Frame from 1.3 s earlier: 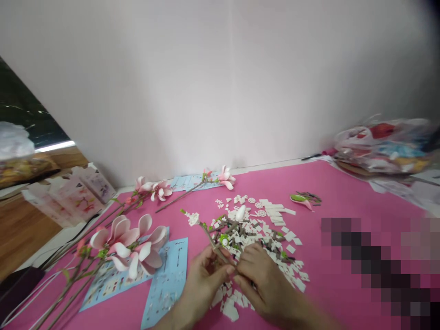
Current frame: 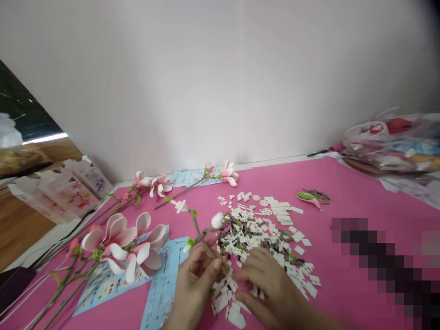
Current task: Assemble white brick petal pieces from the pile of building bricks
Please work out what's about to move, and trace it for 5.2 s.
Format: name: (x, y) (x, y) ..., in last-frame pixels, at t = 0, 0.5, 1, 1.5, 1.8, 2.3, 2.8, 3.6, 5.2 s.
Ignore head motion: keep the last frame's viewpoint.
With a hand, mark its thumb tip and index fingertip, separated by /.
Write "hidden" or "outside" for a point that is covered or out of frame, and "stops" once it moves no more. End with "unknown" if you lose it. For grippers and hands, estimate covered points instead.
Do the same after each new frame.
brown brick branch with white buds: (202, 239) (194, 223) (193, 221) (193, 223) stops
left hand: (222, 258)/(218, 241) (202, 236)/(194, 221) (197, 238)/(195, 224) (193, 239)/(195, 229) (194, 239)/(196, 235) (235, 287)/(236, 289) (242, 312)/(243, 302) (212, 272)/(211, 278) (212, 269)/(217, 275)
right hand: (237, 286)/(239, 287) outside (241, 296)/(234, 309) (246, 277)/(249, 287) (244, 312)/(245, 314) (250, 290)/(252, 303) (255, 273)/(251, 286) (244, 285)/(241, 294) (246, 286)/(227, 279)

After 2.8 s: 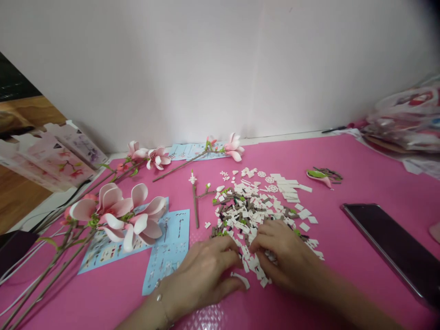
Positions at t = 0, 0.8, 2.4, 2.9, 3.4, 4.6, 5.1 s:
white brick petal: (241, 280) (241, 280) (241, 280) (235, 284) (222, 276) (216, 271) (213, 271)
white brick petal: hidden (228, 263) (228, 263) hidden hidden (209, 259) (209, 260)
left hand: (246, 282)/(247, 273) (215, 245)/(214, 250) (215, 241)/(220, 247) (242, 299)/(242, 285) (227, 283)/(227, 276) (218, 264)/(213, 250) (205, 238)/(216, 237)
right hand: (260, 248)/(255, 258) (248, 257)/(245, 265) (250, 258)/(230, 251) (261, 236)/(248, 235) (257, 238)/(245, 242) (245, 253)/(228, 248) (251, 242)/(235, 240)

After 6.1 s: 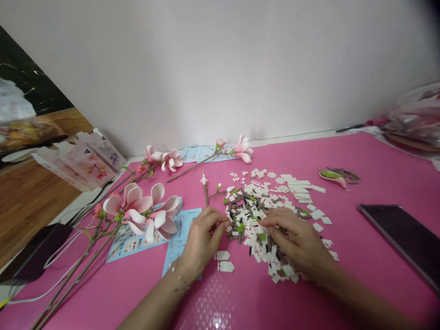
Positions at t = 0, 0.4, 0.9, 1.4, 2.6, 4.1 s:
pile of white, brown and green bricks: (269, 217) (269, 217) (269, 217) (273, 226) (271, 216) (267, 219)
left hand: (226, 221)/(231, 224) (227, 221)/(233, 222) (230, 266)/(235, 272) outside/(296, 292) outside/(312, 266) (284, 314)/(292, 313)
right hand: (270, 224)/(261, 227) (277, 214)/(270, 211) (318, 250)/(294, 243) outside/(315, 290) (330, 282)/(312, 246) (312, 268)/(306, 279)

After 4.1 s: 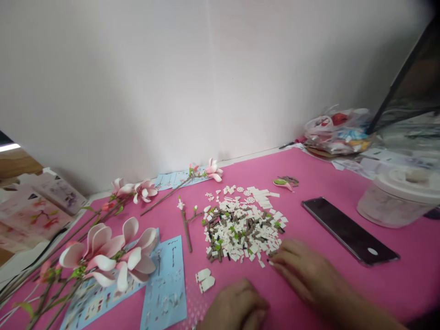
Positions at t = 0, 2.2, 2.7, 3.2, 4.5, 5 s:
small white brick: hidden hidden hidden hidden (262, 266) (259, 284)
right hand: (275, 262)/(274, 274) (289, 239)/(280, 242) (274, 233)/(271, 240) (270, 231)/(271, 239) (267, 264)/(261, 269) (259, 282)/(258, 285)

